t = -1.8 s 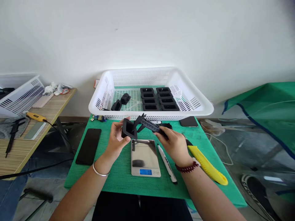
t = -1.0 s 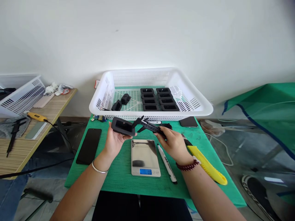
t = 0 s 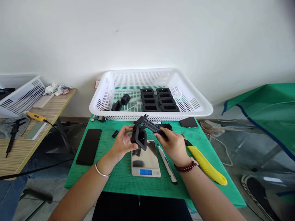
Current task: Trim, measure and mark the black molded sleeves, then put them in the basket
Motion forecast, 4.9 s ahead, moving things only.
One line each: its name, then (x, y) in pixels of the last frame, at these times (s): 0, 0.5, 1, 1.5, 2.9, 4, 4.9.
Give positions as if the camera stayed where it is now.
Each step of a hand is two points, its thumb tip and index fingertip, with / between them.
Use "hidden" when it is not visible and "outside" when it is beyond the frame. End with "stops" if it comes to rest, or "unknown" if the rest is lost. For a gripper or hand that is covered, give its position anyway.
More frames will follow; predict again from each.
black molded sleeve: (139, 138) (141, 138) (144, 141) (110, 130) (135, 137) (134, 135) (137, 137)
black caliper: (152, 126) (163, 128) (154, 134) (149, 133) hidden (154, 136) (154, 136)
curved black piece: (166, 127) (166, 127) (166, 127) (166, 127) (149, 133) (143, 139) (146, 139)
left hand: (137, 145)/(132, 134) (131, 137)/(136, 137) (133, 136)/(141, 138) (101, 122)/(113, 125) (134, 135)/(136, 132) (137, 135)/(132, 131) (140, 137)/(135, 131)
right hand: (155, 133)/(157, 131) (160, 133)/(166, 139) (156, 137)/(158, 136) (151, 136)/(151, 132) (152, 132)/(158, 134) (143, 140)/(147, 145) (144, 139)/(148, 143)

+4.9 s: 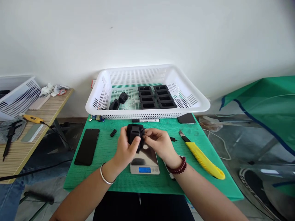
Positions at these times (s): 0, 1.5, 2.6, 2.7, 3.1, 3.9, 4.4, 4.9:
black molded sleeve: (135, 135) (135, 135) (134, 133) (136, 133) (135, 140) (133, 142) (129, 138) (133, 144)
curved black piece: (142, 138) (144, 137) (148, 132) (149, 131) (145, 140) (143, 140) (144, 136) (143, 141)
left hand: (137, 135)/(132, 130) (140, 137)/(132, 130) (135, 135)/(133, 125) (135, 135)/(135, 124) (135, 137)/(135, 134) (134, 137)/(133, 136) (127, 132)/(125, 139) (134, 140)/(133, 142)
right hand: (142, 138)/(146, 141) (145, 137)/(144, 141) (150, 131)/(149, 137) (151, 130)/(150, 135) (145, 139)/(144, 139) (144, 139)/(143, 139) (147, 133)/(144, 135) (143, 140)/(143, 138)

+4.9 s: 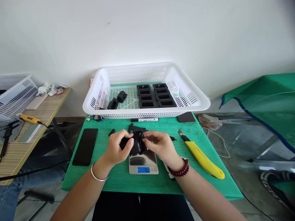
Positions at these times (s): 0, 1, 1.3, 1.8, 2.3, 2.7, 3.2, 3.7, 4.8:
black molded sleeve: (131, 144) (134, 132) (136, 139) (137, 140) (136, 140) (137, 140) (136, 140) (135, 140) (125, 130)
curved black piece: (141, 141) (145, 129) (146, 131) (144, 136) (143, 136) (144, 135) (143, 135) (143, 135) (158, 124)
white marker pen: (168, 170) (168, 170) (168, 170) (168, 170) (168, 170) (168, 170) (168, 170) (168, 170) (164, 161)
left hand: (132, 140)/(131, 142) (132, 138)/(126, 127) (132, 138)/(133, 130) (136, 140)/(136, 131) (134, 136)/(135, 131) (134, 137)/(137, 133) (134, 140)/(135, 132) (134, 141)/(136, 132) (118, 123)/(122, 124)
right hand: (142, 140)/(141, 138) (147, 132)/(148, 133) (148, 132)/(147, 134) (143, 134)/(143, 136) (143, 137)/(142, 138) (144, 134)/(146, 140) (144, 134)/(145, 139) (144, 136)/(142, 138) (161, 154)/(160, 148)

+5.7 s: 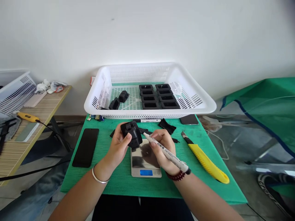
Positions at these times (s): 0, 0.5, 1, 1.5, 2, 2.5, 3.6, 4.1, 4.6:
white marker pen: (167, 153) (164, 152) (159, 147) (184, 149) (171, 149) (162, 143) (170, 151) (161, 145) (180, 151)
left hand: (129, 132)/(130, 126) (131, 133)/(131, 126) (126, 131)/(129, 126) (133, 133)/(127, 126) (131, 132)/(126, 125) (130, 132)/(128, 128) (139, 142)/(134, 129) (136, 138)/(131, 128) (131, 131)/(126, 126)
right hand: (151, 141)/(152, 138) (148, 139)/(151, 139) (146, 138)/(148, 137) (165, 134)/(160, 128) (155, 137)/(155, 137) (150, 135)/(152, 134) (152, 137)/(154, 140) (148, 136)/(148, 134) (164, 135)/(158, 135)

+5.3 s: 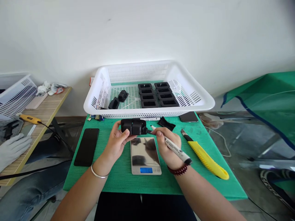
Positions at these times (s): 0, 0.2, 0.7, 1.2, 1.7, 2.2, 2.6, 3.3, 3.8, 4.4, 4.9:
black molded sleeve: (133, 127) (132, 126) (136, 132) (146, 152) (161, 152) (176, 157) (129, 92) (129, 109) stops
black molded sleeve: (123, 95) (123, 95) (123, 95) (123, 95) (123, 95) (123, 95) (123, 95) (123, 95) (121, 98) (135, 78) (146, 149)
white marker pen: (171, 145) (172, 142) (166, 159) stops
left hand: (130, 129)/(125, 124) (127, 128)/(123, 123) (134, 139)/(131, 126) (145, 163)/(151, 147) (148, 157)/(150, 141) (129, 131)/(129, 122) (119, 94)/(121, 93) (120, 107)/(121, 109) (117, 107)/(120, 108) (122, 80)/(123, 70) (139, 141)/(137, 147)
right hand: (157, 131)/(152, 134) (158, 131)/(161, 127) (176, 157)/(162, 147) (159, 157)/(145, 136) (172, 160)/(156, 143) (178, 164)/(170, 141) (130, 100)/(132, 93) (132, 105)/(130, 109) (125, 96)/(118, 94) (137, 84)/(133, 74) (152, 157)/(150, 140)

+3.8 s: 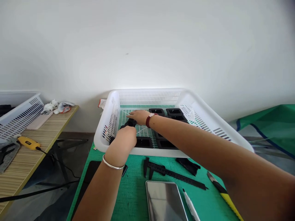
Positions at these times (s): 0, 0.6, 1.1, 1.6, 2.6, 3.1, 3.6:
black molded sleeve: (131, 122) (157, 113) (171, 206) (167, 207) stops
left hand: (130, 136)/(133, 138) (144, 116)/(145, 105) (165, 197)/(160, 204) (148, 174)/(146, 182) outside outside outside
right hand: (137, 121)/(128, 118) (161, 121)/(156, 110) outside/(178, 195) (191, 177)/(185, 174) outside outside outside

